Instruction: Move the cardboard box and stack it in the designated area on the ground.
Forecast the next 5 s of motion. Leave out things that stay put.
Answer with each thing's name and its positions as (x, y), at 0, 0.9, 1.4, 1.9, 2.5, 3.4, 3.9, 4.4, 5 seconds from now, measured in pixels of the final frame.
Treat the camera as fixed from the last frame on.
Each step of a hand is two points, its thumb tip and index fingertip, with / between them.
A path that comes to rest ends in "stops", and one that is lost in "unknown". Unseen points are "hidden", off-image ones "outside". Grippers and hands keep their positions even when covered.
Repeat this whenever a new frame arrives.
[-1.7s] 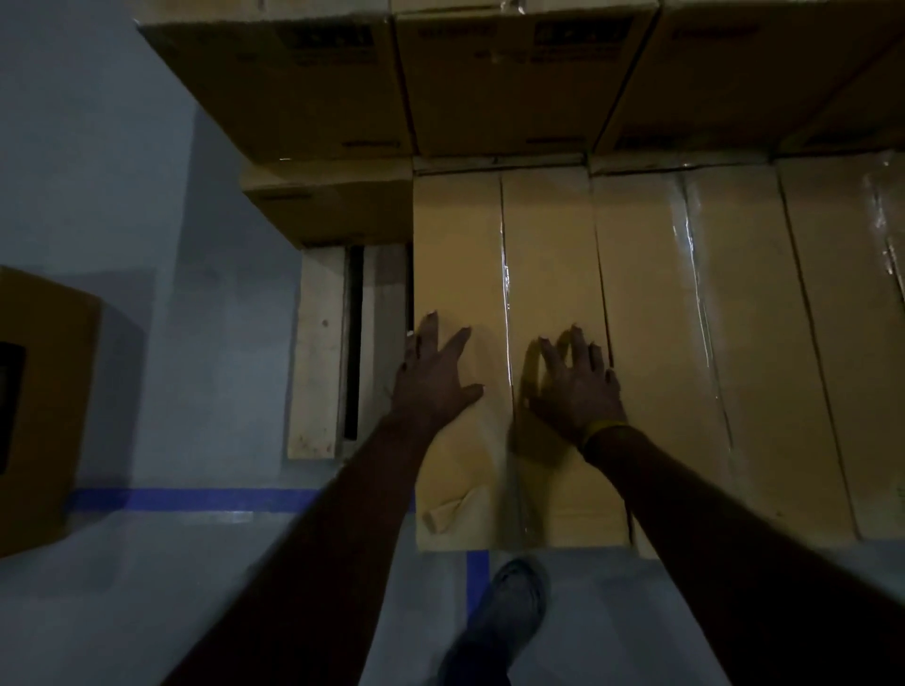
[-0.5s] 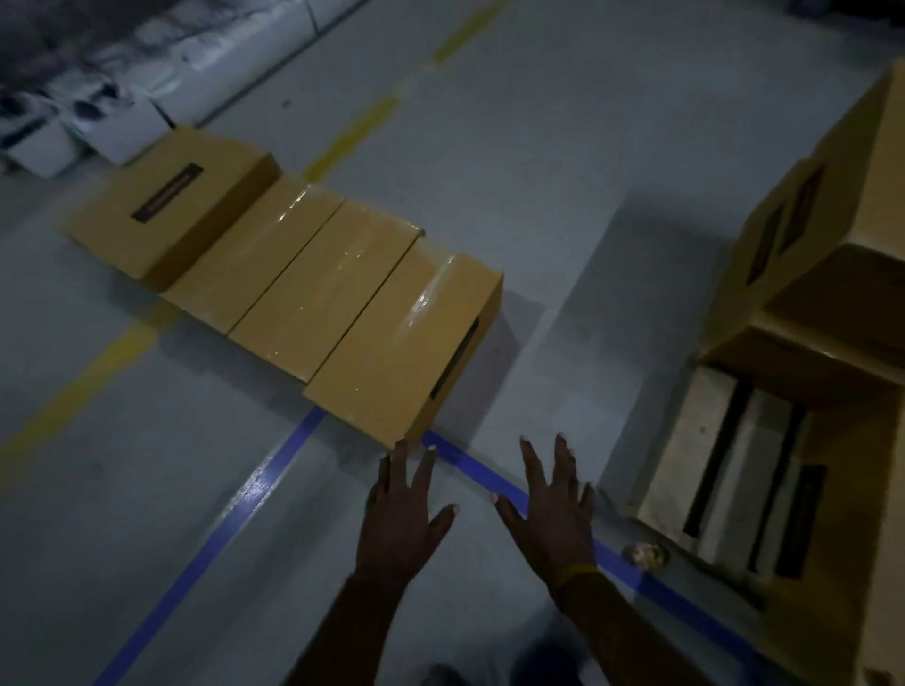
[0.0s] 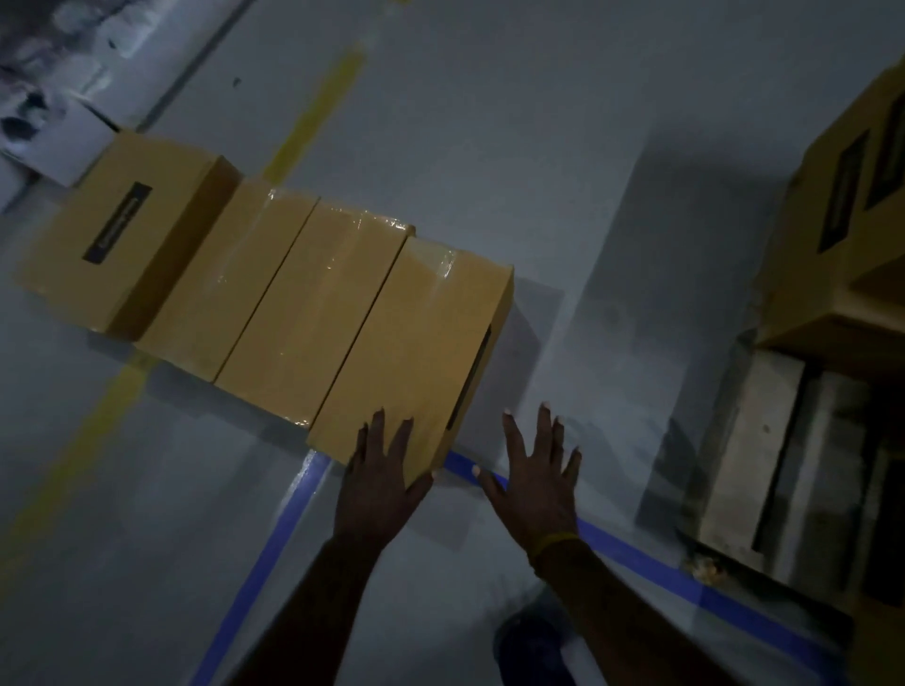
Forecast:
brown taped cardboard box: (417, 354) (417, 354) (432, 370) (453, 396) (676, 486) (800, 504) (827, 496) stops
left hand: (432, 472)/(403, 418) (377, 374)/(368, 337) (388, 370)/(380, 345) (427, 393)/(420, 365) (701, 505)/(681, 460) (853, 557)/(857, 502) (628, 425)/(626, 375) (335, 368)/(330, 327) (279, 327)/(274, 293)
right hand: (478, 465)/(513, 409) (394, 374)/(426, 350) (412, 390)/(445, 363) (450, 410)/(495, 385) (736, 520)/(798, 487) (889, 556)/outside (661, 446)/(703, 418) (395, 378)/(440, 344) (306, 336)/(352, 306)

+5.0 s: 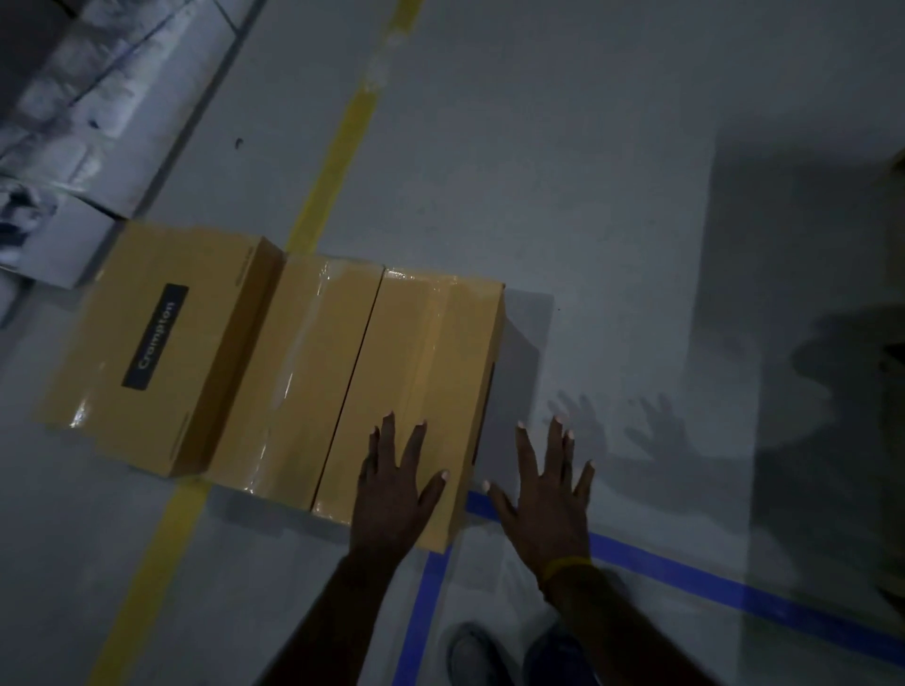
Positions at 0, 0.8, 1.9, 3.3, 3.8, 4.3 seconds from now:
brown taped cardboard box: (414, 400) (414, 400) (447, 415) outside hidden hidden
left hand: (445, 470)/(417, 420) (373, 427)/(360, 388) (405, 430)/(397, 400) unknown
right hand: (489, 480)/(526, 424) (397, 440)/(431, 401) (427, 438)/(466, 403) unknown

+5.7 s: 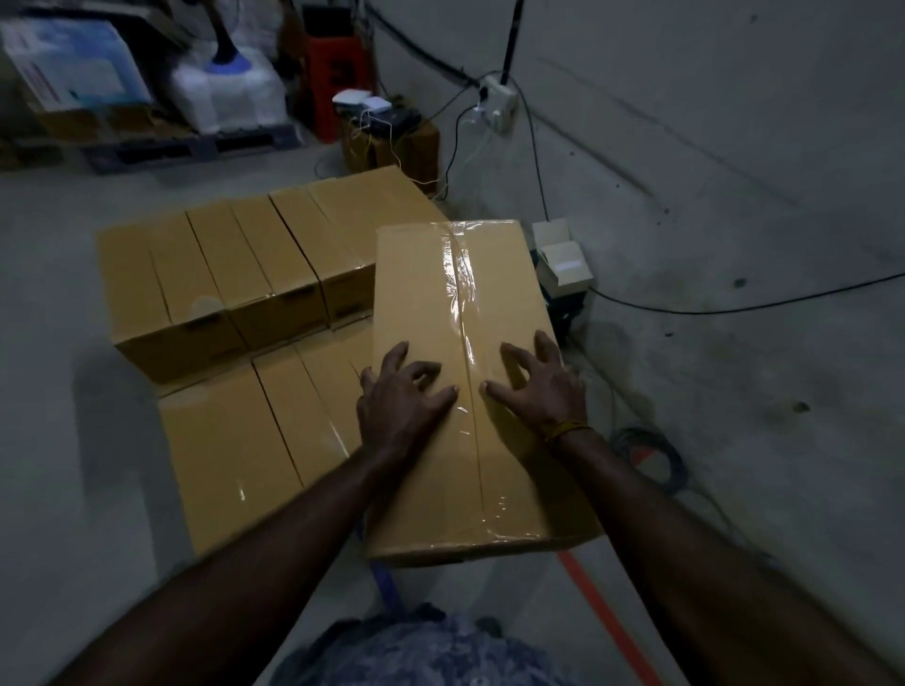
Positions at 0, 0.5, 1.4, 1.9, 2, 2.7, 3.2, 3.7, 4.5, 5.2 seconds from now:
brown taped cardboard box: (471, 385) (514, 321) (524, 289) (482, 296) (481, 301) (477, 295) (477, 295) (477, 295) hidden hidden
left hand: (457, 391)/(438, 365) (507, 325)/(485, 309) (527, 295)/(510, 296) (488, 312)/(475, 308) (484, 316)/(471, 309) (492, 312)/(460, 301) (466, 416)/(415, 426) (334, 503)/(269, 537) outside outside
right hand: (485, 387)/(508, 346) (526, 322)/(538, 289) (539, 287)/(534, 278) (500, 300)/(495, 288) (496, 305)/(493, 288) (511, 308)/(498, 282) (471, 392)/(440, 355) (348, 471)/(301, 434) outside outside

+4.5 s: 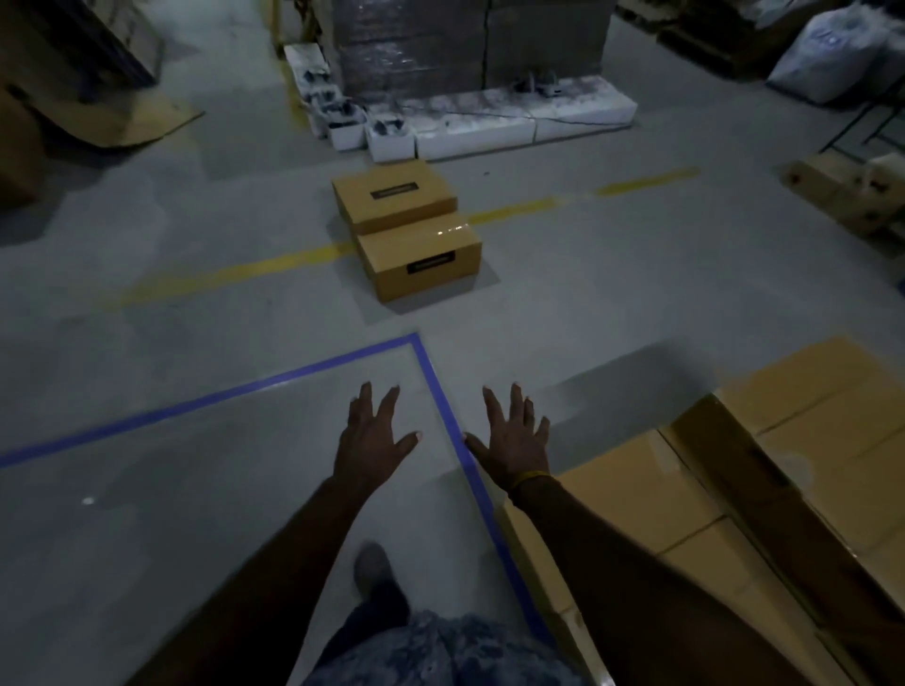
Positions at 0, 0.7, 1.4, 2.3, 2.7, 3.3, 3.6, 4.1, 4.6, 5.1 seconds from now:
brown taped cardboard box: (420, 255) (420, 255) (420, 255) (420, 255) (420, 255) (430, 262) (430, 258) (445, 219) (442, 202) (438, 233)
left hand: (419, 432)/(389, 386) (372, 260)/(358, 232) (380, 172)/(373, 153) (402, 219)/(407, 212) (406, 238)/(412, 230) (410, 238)/(418, 229) (417, 232)/(423, 225) (430, 184)/(436, 178) (414, 146)/(433, 147) (403, 169)/(434, 165)
right hand: (463, 432)/(491, 387) (395, 263)/(421, 239) (405, 171)/(430, 159) (407, 218)/(425, 221) (408, 242)/(425, 244) (412, 247)/(432, 250) (421, 240)/(440, 242) (439, 188)/(463, 190) (421, 155)/(452, 160) (407, 182)/(441, 192)

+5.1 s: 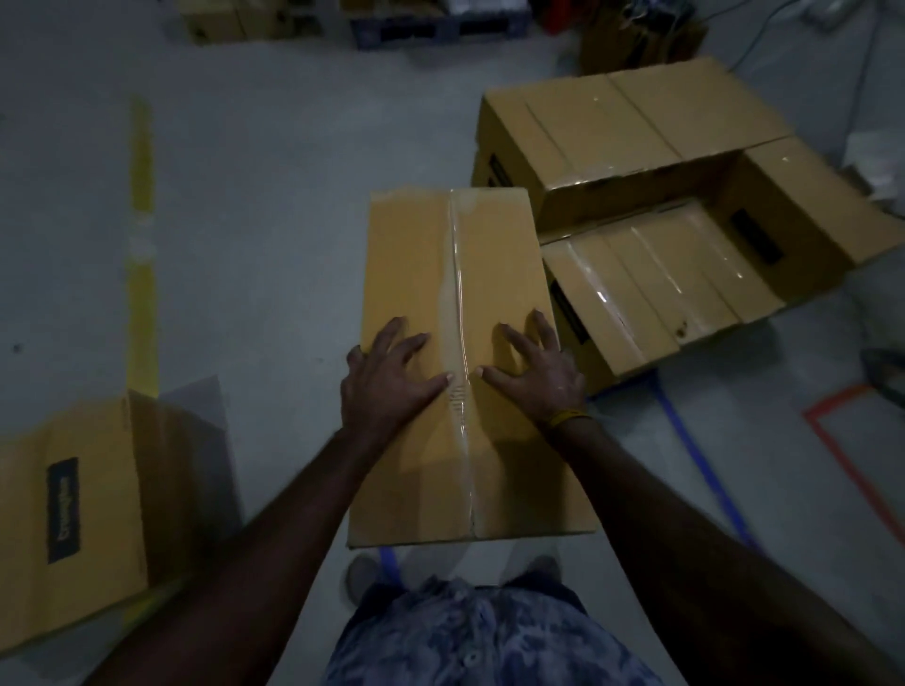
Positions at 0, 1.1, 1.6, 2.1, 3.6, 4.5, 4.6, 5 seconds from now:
brown taped cardboard box: (461, 365) (766, 260) (822, 228) (894, 212) (774, 206) (766, 212) stops
left hand: (453, 376)/(422, 330) (788, 248)/(762, 216) (848, 215)/(819, 188) outside/(892, 177) (795, 212)/(768, 203) (846, 206)/(816, 190) (859, 212)/(828, 196) (895, 261)/(862, 243)
right hand: (480, 372)/(505, 323) (807, 255)/(829, 230) (865, 222)/(885, 198) outside (809, 218)/(792, 195) (863, 198)/(844, 173) (874, 201)/(856, 175) outside/(890, 203)

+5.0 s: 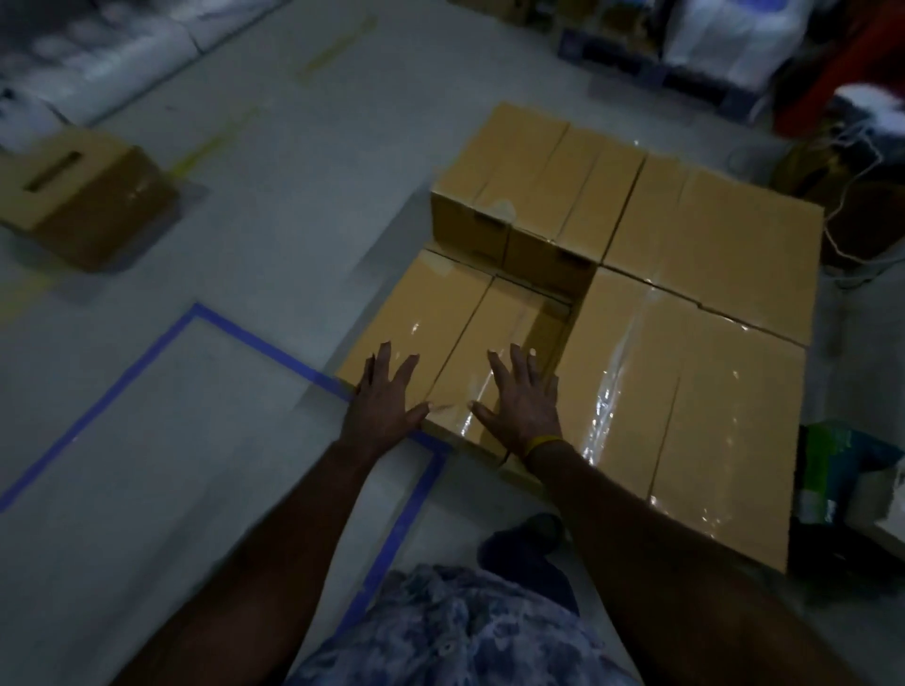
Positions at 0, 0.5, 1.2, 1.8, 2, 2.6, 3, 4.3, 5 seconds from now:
brown Crompton cardboard box: (85, 201) (85, 201) (85, 201) (85, 201) (85, 201) (85, 201) (85, 201) (85, 201) (104, 198)
left hand: (430, 405)/(411, 352) (281, 370)/(245, 323) (148, 254)/(103, 223) outside outside outside outside (2, 137)/outside (28, 181)/(33, 187)
right hand: (471, 400)/(495, 347) (314, 366)/(331, 307) (173, 247)/(183, 199) (5, 190)/(20, 146) outside outside outside outside/(29, 134) (22, 171)/(51, 167)

